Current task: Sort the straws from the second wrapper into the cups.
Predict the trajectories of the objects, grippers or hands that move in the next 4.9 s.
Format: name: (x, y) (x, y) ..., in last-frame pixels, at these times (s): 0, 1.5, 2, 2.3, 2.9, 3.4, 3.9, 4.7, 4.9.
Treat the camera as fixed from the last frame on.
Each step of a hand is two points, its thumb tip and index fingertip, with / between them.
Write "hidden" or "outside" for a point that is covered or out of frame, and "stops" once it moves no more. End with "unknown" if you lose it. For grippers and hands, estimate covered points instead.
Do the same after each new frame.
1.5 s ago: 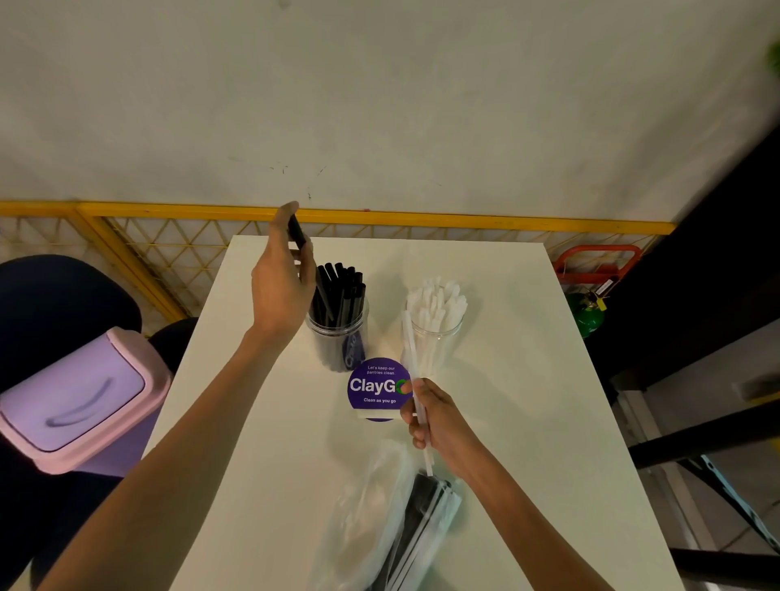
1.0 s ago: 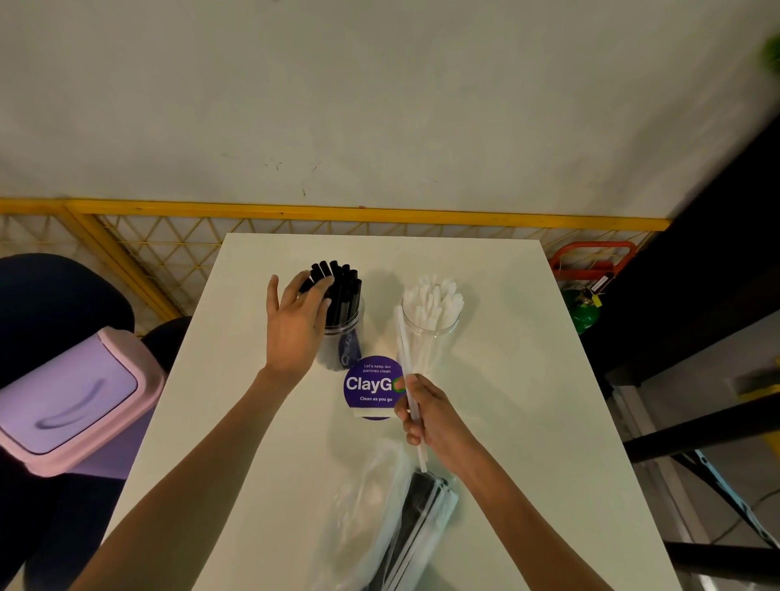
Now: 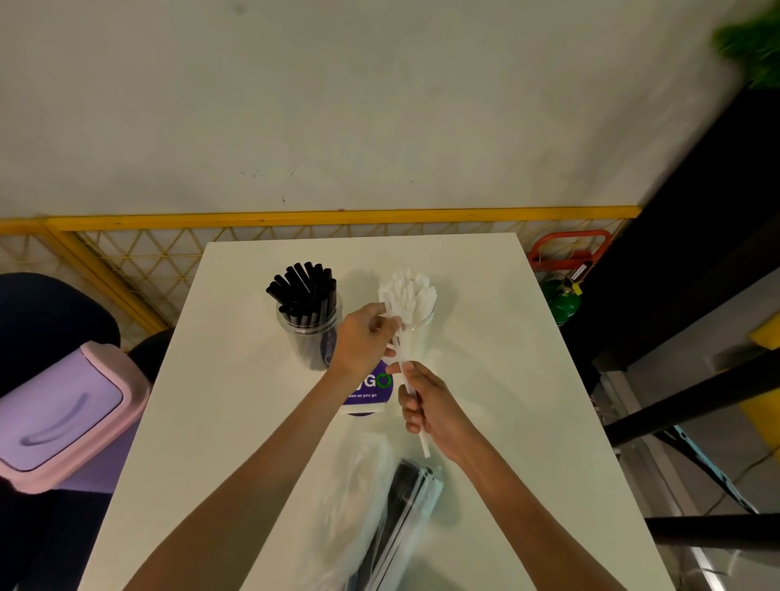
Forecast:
clear plastic straw wrapper: (375, 517) (375, 517) (375, 517) (375, 517) (375, 517) (369, 519) (378, 502) (383, 488) (386, 488)
left hand: (394, 317)/(393, 311) (412, 298)/(417, 285) (432, 302)/(411, 270) (432, 299)/(411, 261) (353, 457)/(361, 456) (361, 476)/(372, 478) (367, 457)/(372, 455) (372, 456)/(384, 436) (374, 451)/(387, 442)
right hand: (401, 362)/(384, 373) (463, 363)/(441, 369) (456, 361)/(436, 367) (455, 361)/(435, 367) (437, 451)/(438, 458) (404, 434)/(398, 442) (394, 425)/(383, 432) (381, 414)/(386, 416) (393, 418)/(393, 418)

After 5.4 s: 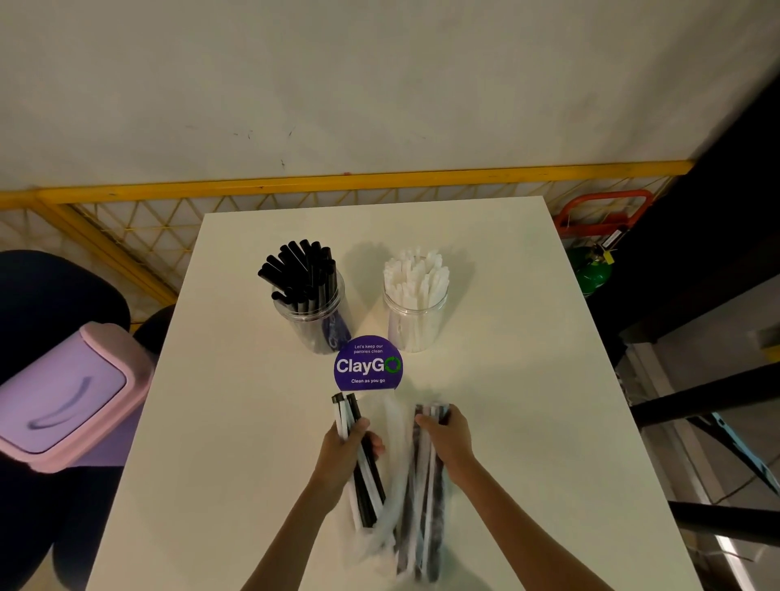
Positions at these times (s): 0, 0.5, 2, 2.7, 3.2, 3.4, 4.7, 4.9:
bunch of black and white straws: (358, 461) (356, 433) (461, 391) (498, 373) (494, 367) (491, 365) (407, 372) (395, 362)
white wrapped straws: hidden hidden hidden (385, 229) (389, 244) (401, 256) hidden hidden
black straw: hidden hidden hidden hidden hidden hidden (391, 371) (331, 311)
left hand: (367, 420)/(370, 431) (363, 379)/(370, 395) (433, 316)/(431, 319) (350, 176)/(326, 150) (369, 193)/(360, 160) (392, 209)/(386, 172) (366, 301)/(362, 294) (288, 247)/(278, 230)
right hand: (418, 416)/(427, 412) (436, 391)/(436, 385) (436, 393)/(433, 403) (468, 371)/(472, 382) (463, 366)/(469, 375) (461, 362)/(464, 373) (387, 363)/(379, 389) (370, 359)/(357, 377)

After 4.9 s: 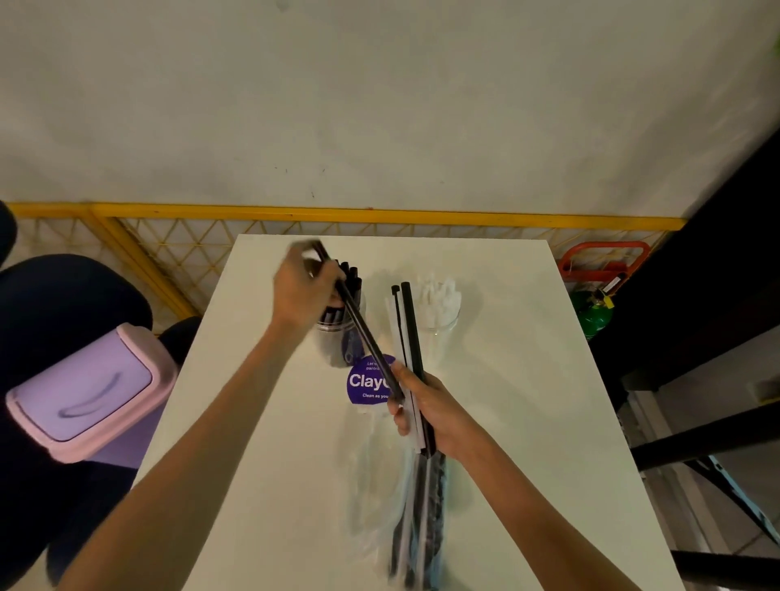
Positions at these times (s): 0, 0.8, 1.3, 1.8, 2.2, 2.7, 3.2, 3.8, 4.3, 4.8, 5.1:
bunch of black and white straws: (413, 369) (407, 368) (419, 371) (434, 388) (432, 380) (419, 373) (416, 369) (422, 364) (450, 366) (485, 372) (497, 371)
black straw: (358, 320) (331, 291) hidden hidden hidden hidden hidden hidden hidden hidden hidden
black straw: hidden hidden hidden (430, 376) (405, 345) (291, 219) (330, 289) hidden hidden hidden hidden
few white wrapped straws: hidden hidden hidden hidden hidden hidden hidden hidden hidden (430, 298) (423, 256)
left hand: (328, 262)/(321, 247) (315, 273)/(321, 255) (346, 267)/(349, 257) (429, 325)/(414, 333) (387, 278)/(388, 293) (274, 180)/(234, 133) (321, 253)/(318, 226) (346, 269)/(344, 253) (440, 328)/(435, 339) (420, 263)/(418, 265) (416, 224)/(403, 213)
right hand: (391, 364)/(378, 381) (398, 352)/(383, 379) (405, 363)/(396, 383) (410, 380)/(407, 389) (428, 362)/(417, 396) (412, 359)/(399, 381) (410, 355)/(400, 378) (419, 350)/(402, 369) (448, 354)/(425, 365) (480, 359)/(451, 369) (493, 358)/(463, 367)

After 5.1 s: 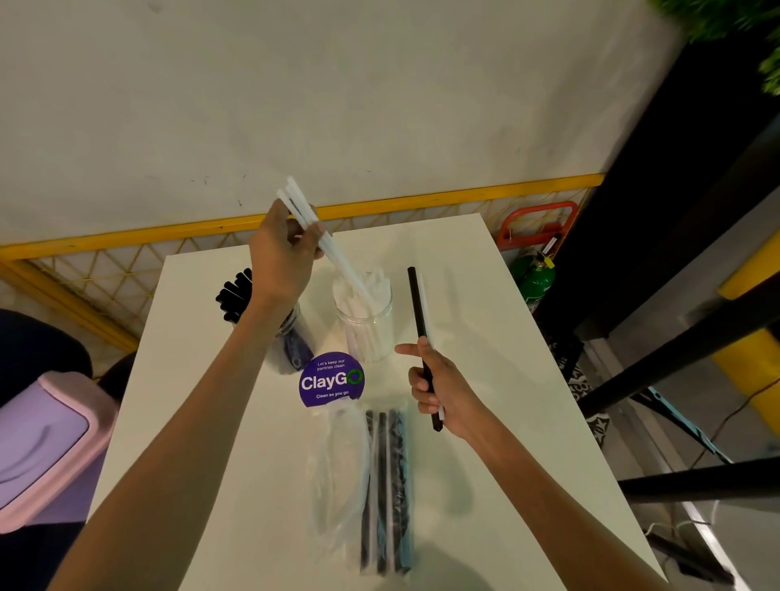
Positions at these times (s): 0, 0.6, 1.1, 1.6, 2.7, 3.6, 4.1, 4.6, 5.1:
bunch of black and white straws: (425, 349) (432, 345) (423, 344) (417, 344) (412, 343) (416, 341) (409, 342) (343, 342) (159, 243)
few white wrapped straws: (331, 249) (342, 270) (375, 308) hidden hidden hidden hidden hidden hidden
white wrapped straw: hidden hidden hidden hidden (326, 255) (370, 310) hidden hidden hidden
left hand: (316, 218)/(303, 209) (339, 244)/(319, 227) (359, 296)/(365, 267) (391, 312)/(367, 273) (311, 222)/(303, 208) (362, 295)/(363, 280) (372, 318)/(359, 291) (339, 302)/(314, 268) (142, 217)/(38, 166)
right hand: (419, 337)/(394, 351) (426, 333)/(401, 347) (417, 334)/(393, 346) (431, 328)/(389, 347) (408, 338)/(389, 350) (413, 337)/(394, 347) (405, 337)/(387, 348) (339, 341)/(324, 354) (296, 345)/(296, 347)

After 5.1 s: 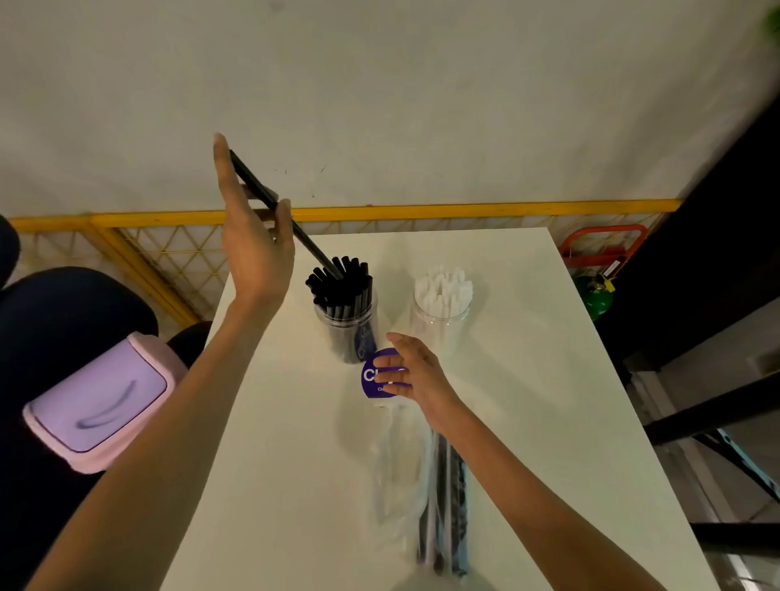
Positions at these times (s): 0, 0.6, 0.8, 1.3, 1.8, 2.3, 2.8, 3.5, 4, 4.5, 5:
clear plastic straw wrapper: (420, 487) (420, 487) (420, 487) (420, 487) (420, 487) (436, 488) (447, 494) (451, 484) (441, 491) stops
bunch of black and white straws: (290, 223) (338, 290) hidden hidden hidden hidden hidden hidden hidden hidden hidden
bunch of black and white straws: hidden hidden hidden hidden hidden hidden (434, 473) (404, 449) (392, 413) (419, 379) (427, 400)
left hand: (280, 198)/(209, 143) (331, 268)/(326, 234) (335, 292)/(344, 281) (358, 301)/(351, 277) (400, 458)/(410, 454) (435, 461)/(438, 457) (441, 466)/(450, 464) (410, 414)/(408, 421) (395, 375)/(390, 384) (421, 345)/(415, 347) (428, 354)/(432, 372)
right hand: (389, 335)/(384, 337) (391, 341)/(385, 342) (390, 343)/(384, 345) (417, 352)/(412, 353) (481, 441)/(473, 440) (457, 437)/(452, 450) (461, 445)/(454, 453) (478, 438)/(487, 431) (453, 398)/(445, 399) (476, 402)/(462, 401) (432, 391)/(417, 411)

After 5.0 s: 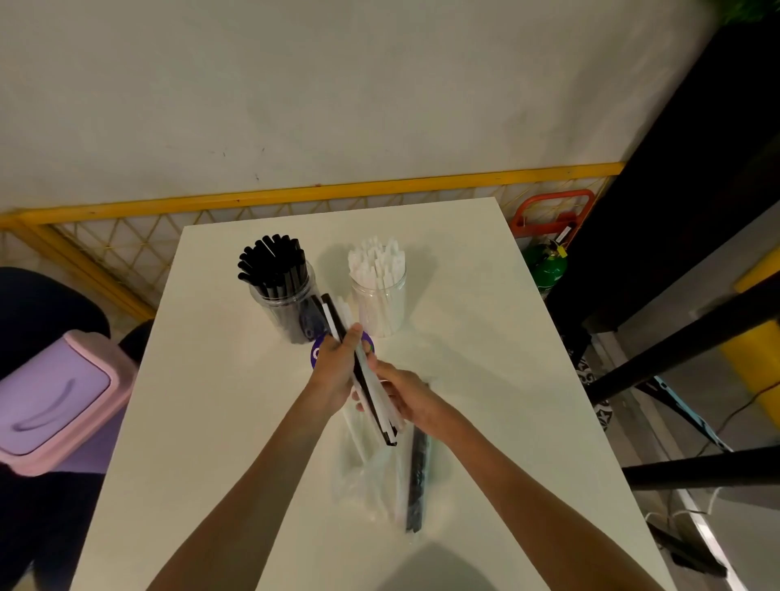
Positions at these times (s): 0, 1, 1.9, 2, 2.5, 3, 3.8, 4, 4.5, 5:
bunch of black and white straws: (360, 369) (394, 343) (413, 332) (416, 333) (419, 332) (447, 320) (444, 314) stops
few white wrapped straws: hidden hidden hidden hidden hidden (363, 230) (370, 208) (382, 206) (363, 192) (382, 211)
left hand: (360, 325)/(363, 342) (371, 294)/(374, 296) (414, 290)/(397, 297) (412, 292)/(397, 304) (409, 296)/(404, 299) (347, 203)/(342, 203) (374, 180)/(355, 147) (391, 180)/(376, 141) (362, 167)/(345, 132) (389, 187)/(381, 151)
right hand: (362, 359)/(352, 381) (377, 338)/(369, 356) (381, 340)/(407, 341) (385, 340)/(408, 342) (410, 322)/(405, 338) (435, 305)/(431, 326) (434, 300)/(426, 319) stops

